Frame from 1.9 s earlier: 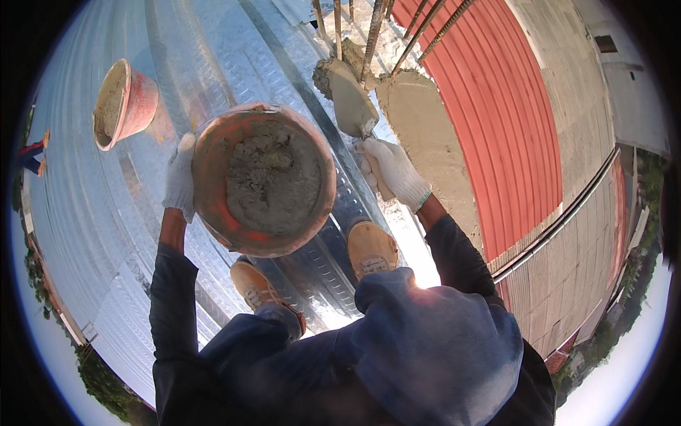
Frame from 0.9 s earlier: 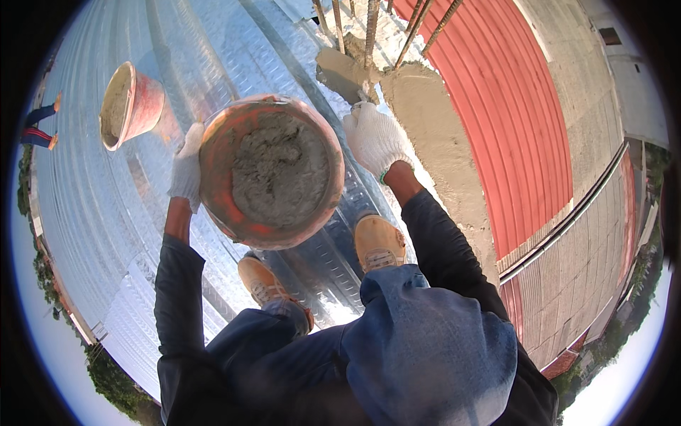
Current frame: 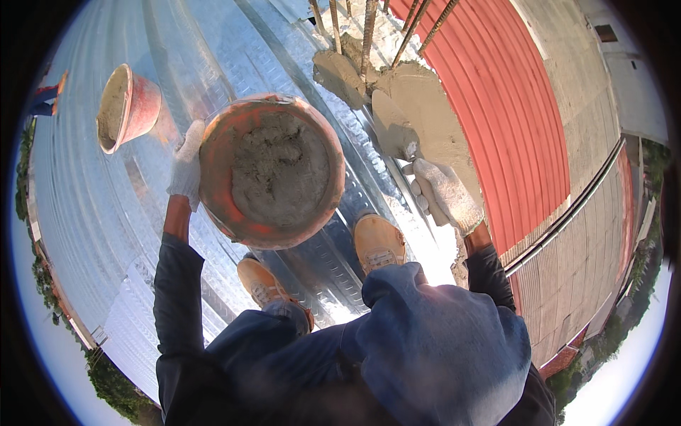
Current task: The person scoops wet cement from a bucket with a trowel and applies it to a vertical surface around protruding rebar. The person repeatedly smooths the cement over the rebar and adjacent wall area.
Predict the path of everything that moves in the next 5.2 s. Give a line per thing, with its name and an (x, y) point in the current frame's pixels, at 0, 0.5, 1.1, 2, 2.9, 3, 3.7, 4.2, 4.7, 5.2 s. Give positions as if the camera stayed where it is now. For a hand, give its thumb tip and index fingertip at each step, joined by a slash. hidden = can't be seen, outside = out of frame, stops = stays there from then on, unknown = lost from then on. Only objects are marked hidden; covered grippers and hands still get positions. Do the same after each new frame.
orange bucket of cement: (272, 171) (275, 169) (271, 168) (324, 182) (301, 164) (298, 164) (301, 174) (298, 176) (303, 172) (304, 171)
metal trowel with wooden handle: (403, 142) (376, 121) (395, 123) (373, 154) (420, 158) (443, 150) (454, 106) (427, 153) (414, 101) (420, 111)
left hand: (197, 125)/(212, 127) (201, 120)/(213, 124) (199, 118)/(212, 124) (291, 131)/(291, 115) (235, 105)/(242, 100) (233, 109)/(241, 104) (264, 102)/(270, 111) (251, 111)/(261, 113) (250, 106)/(259, 108) (254, 103)/(259, 102)
right hand: (420, 159)/(406, 175) (389, 138)/(381, 156) (393, 149)/(393, 164) (393, 197)/(410, 192) (439, 202)/(436, 218) (458, 188)/(453, 204) (427, 161)/(442, 149) (442, 175)/(447, 165) (437, 140)/(443, 132) (429, 129)/(435, 121)

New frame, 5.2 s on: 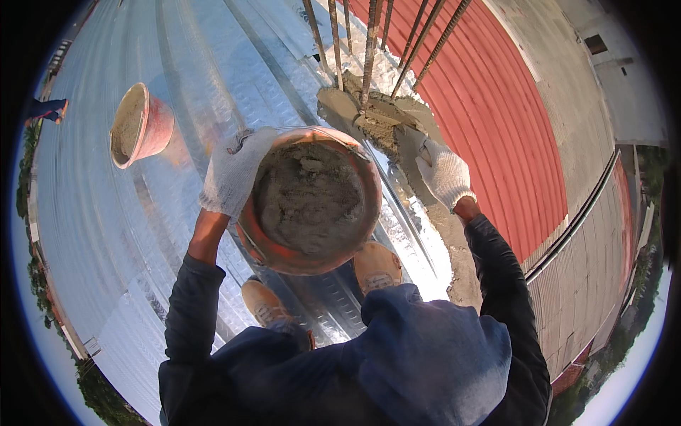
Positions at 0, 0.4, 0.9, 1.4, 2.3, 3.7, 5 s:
metal trowel with wooden handle: (414, 144) (418, 139) (385, 161) (401, 154) (426, 173) (421, 139) (387, 101)
left hand: (265, 136)/(268, 135) (237, 145)/(243, 141) (234, 144)/(243, 141) (235, 141)/(244, 142) (240, 143)/(244, 140) (245, 144)/(249, 140) (254, 144)/(256, 136)
right hand: (422, 160)/(428, 152) (420, 181)/(425, 181) (400, 184)/(396, 204) (410, 178)/(410, 191) (441, 211)/(451, 207) (433, 163)/(441, 166) (381, 142)/(390, 134)

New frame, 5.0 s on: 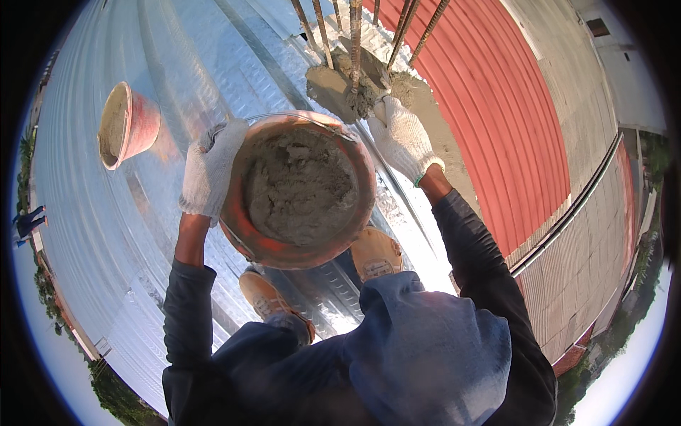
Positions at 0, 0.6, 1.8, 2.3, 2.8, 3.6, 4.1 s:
metal trowel with wooden handle: (378, 77) (374, 88) (379, 77) (368, 72) (379, 86) (409, 113) (414, 68)
left hand: (235, 134)/(238, 124) (230, 134)/(232, 127) (236, 135)/(240, 126) (240, 127)/(244, 126) (237, 127)/(246, 121) (250, 120)/(255, 118) (252, 124)/(255, 121)
right hand: (373, 121)/(383, 111) (376, 119)/(385, 113) (369, 114)/(380, 106) (364, 101)/(362, 110) (388, 133)/(399, 115) (416, 149)/(417, 154) (424, 107)/(433, 87)

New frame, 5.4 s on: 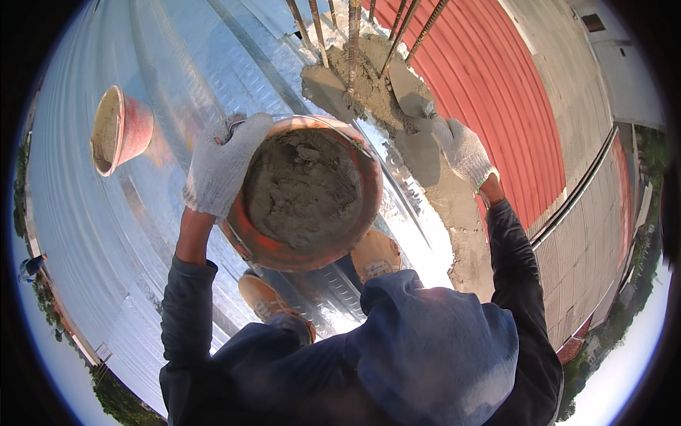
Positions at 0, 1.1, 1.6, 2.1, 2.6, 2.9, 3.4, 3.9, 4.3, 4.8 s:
metal trowel with wooden handle: (415, 99) (406, 117) (421, 117) (418, 102) (411, 155) (414, 151) (392, 130) (421, 74) (402, 125) (377, 87)
left hand: (259, 126)/(261, 120) (259, 126)/(262, 122) (257, 128)/(259, 124) (256, 126)/(256, 118) (256, 121)/(255, 113) (254, 120)/(258, 119) (261, 132)/(262, 131) (271, 127)/(271, 129) (261, 131)/(263, 137) (260, 133)/(260, 136)
right hand: (433, 122)/(440, 128) (429, 150)/(438, 144) (437, 149)/(442, 151) (437, 130)/(436, 146) (431, 184)/(438, 187) (435, 187)/(443, 187) (415, 159)/(424, 163) (440, 118)/(454, 115) (430, 164)/(422, 180) (403, 121)/(385, 136)

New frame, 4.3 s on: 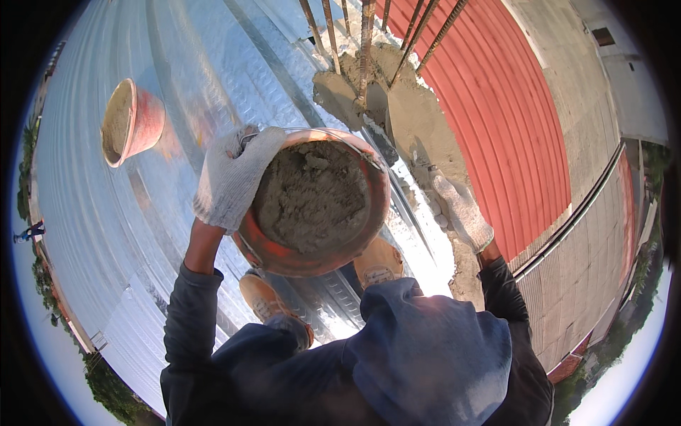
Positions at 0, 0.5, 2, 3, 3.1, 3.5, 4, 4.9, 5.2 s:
metal trowel with wooden handle: (412, 138) (388, 100) (385, 87) (422, 118) (420, 112) (440, 151) (458, 235) (458, 241) (485, 189)
left hand: (273, 135)/(275, 141) (273, 137)/(272, 141) (293, 142)/(291, 143) (284, 132)/(284, 135) (286, 133)/(286, 136) (272, 133)/(273, 133) (265, 116)/(269, 113) (284, 117)/(281, 111) (286, 122)/(287, 115)
right hand: (438, 178)/(428, 193) (413, 134)/(394, 148) (413, 95)/(398, 116) (431, 158)/(441, 165) (429, 148)/(442, 156) (443, 186)/(449, 195) (446, 268)/(448, 276) (449, 277)/(453, 284) (474, 239)/(485, 232)

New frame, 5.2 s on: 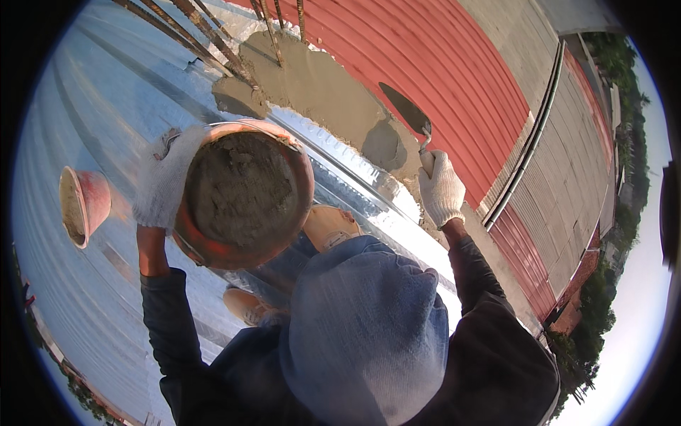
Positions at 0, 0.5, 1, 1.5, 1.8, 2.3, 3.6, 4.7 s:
metal trowel with wooden handle: (415, 119) (453, 175) (414, 171) (449, 200) (440, 187) (431, 170) stops
right hand: (424, 172)/(433, 160) (459, 217)/(464, 204) (426, 209)/(429, 214) (449, 223)/(446, 232) (442, 214)/(437, 227) (431, 206)/(441, 202) (428, 205)/(438, 205) (426, 208)/(436, 206)

